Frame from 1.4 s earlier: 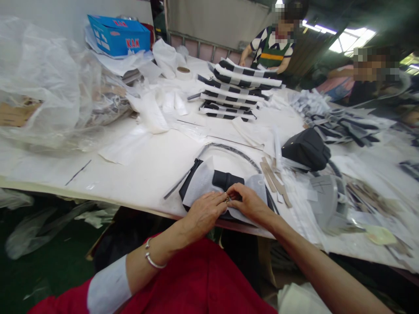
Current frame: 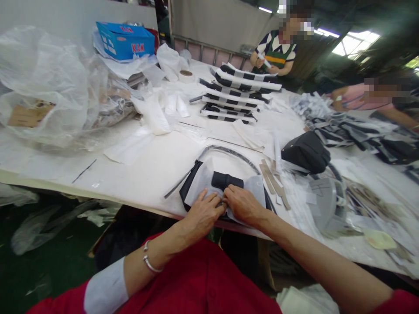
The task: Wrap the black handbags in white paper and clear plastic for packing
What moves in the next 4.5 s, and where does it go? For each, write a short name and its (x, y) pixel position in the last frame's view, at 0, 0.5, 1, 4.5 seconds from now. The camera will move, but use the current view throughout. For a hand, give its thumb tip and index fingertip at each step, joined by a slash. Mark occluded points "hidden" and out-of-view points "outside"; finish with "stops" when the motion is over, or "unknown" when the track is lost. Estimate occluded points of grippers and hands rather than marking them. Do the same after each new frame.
black handbag with gold clasp and white paper cover: (225, 191) (225, 190) (224, 189) (218, 170)
left hand: (215, 212)/(227, 208) (215, 205)/(231, 205) (216, 205)/(231, 195) (300, 246)/(320, 259)
right hand: (227, 199)/(226, 201) (232, 203)/(228, 194) (241, 214)/(232, 204) (281, 258)/(279, 252)

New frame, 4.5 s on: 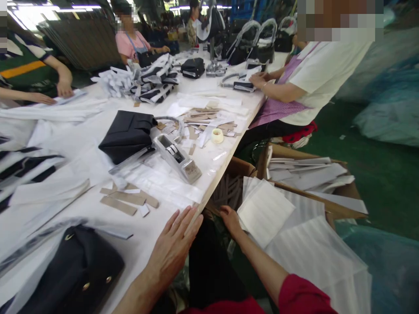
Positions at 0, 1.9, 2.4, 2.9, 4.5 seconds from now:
bunch of white paper-wrapped strips: hidden hidden hidden (278, 191) (112, 163)

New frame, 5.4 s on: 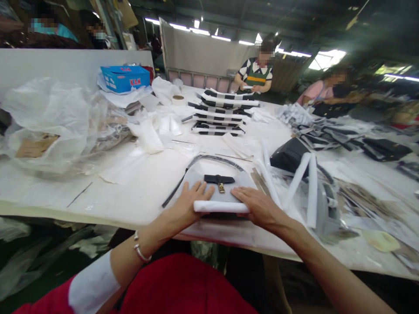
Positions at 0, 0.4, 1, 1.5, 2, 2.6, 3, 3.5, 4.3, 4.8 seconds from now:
white padded strip: (221, 207) (218, 220) (222, 238) (212, 223) (220, 213) (223, 211) (218, 209) (214, 208) (207, 208) hidden
left hand: (205, 206)/(213, 189) (205, 208)/(212, 195) (203, 204)/(216, 195) (213, 216)/(218, 195) (208, 213)/(217, 196) (206, 207)/(216, 199) (199, 202)/(213, 196) (205, 213)/(215, 202) (211, 183)/(209, 170) (206, 206)/(219, 200)
right hand: (243, 210)/(230, 193) (244, 211)/(230, 201) (241, 233)/(240, 217) (228, 221)/(225, 218) (239, 217)/(231, 210) (238, 212)/(225, 197) (237, 206)/(221, 199) stops

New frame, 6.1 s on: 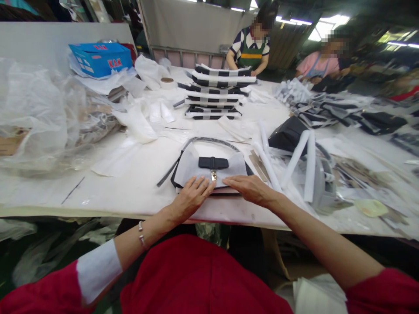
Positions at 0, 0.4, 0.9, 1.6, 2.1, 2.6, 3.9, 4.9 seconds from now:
black handbag with gold clasp and white paper cover: (212, 174) (212, 173) (212, 173) (215, 171) (212, 168) (206, 169) stops
white padded strip: hidden (223, 193) (223, 190) (224, 187) (220, 181) (211, 182) (221, 184) (219, 185)
left hand: (204, 193)/(215, 185) (204, 194)/(215, 185) (205, 194)/(215, 186) (213, 182)/(220, 174) (208, 186)/(218, 171) (206, 181)/(213, 175) (200, 183)/(209, 177) (199, 183)/(207, 177)
right hand: (237, 186)/(222, 183) (246, 183)/(230, 184) (233, 194)/(224, 183) (227, 192)/(229, 174) (229, 180)/(223, 172) (221, 182)/(215, 174) (296, 195)/(294, 191) (295, 182)/(293, 183)

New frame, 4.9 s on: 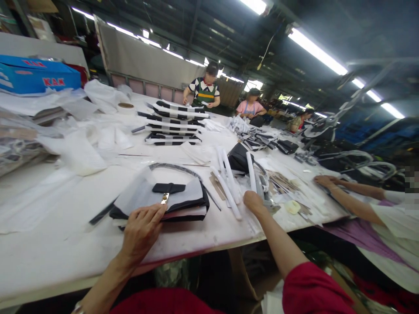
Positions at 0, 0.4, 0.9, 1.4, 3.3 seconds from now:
black handbag with gold clasp and white paper cover: (164, 200) (163, 199) (164, 199) (164, 195) (157, 190)
white padded strip: (180, 214) (181, 213) (180, 213) (179, 206) (167, 193)
translucent white paper band: hidden hidden (252, 211) (228, 196) hidden
left hand: (158, 216)/(168, 207) (158, 216)/(167, 207) (159, 216)/(167, 207) (154, 212)/(161, 201) (145, 206)/(146, 194)
right hand: (246, 197)/(246, 198) (248, 197)/(247, 196) (245, 196)/(248, 201) (231, 195)/(235, 200) unknown

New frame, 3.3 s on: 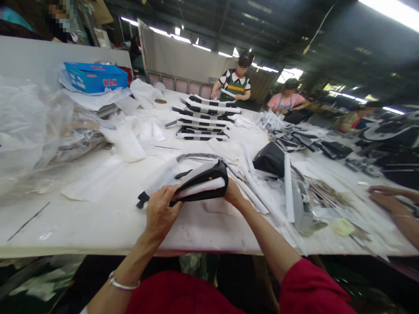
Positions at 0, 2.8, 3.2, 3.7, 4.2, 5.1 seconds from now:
black handbag with gold clasp and white paper cover: (190, 183) (196, 193) (197, 193) (194, 193) (195, 195) (198, 196)
translucent white paper band: hidden (206, 232) (206, 231) (208, 219) (208, 223) (211, 223)
left hand: (178, 196)/(180, 185) (196, 211)/(202, 206) (196, 212)/(202, 206) (196, 211)/(202, 205) (196, 216)/(205, 209) (201, 221)/(208, 216)

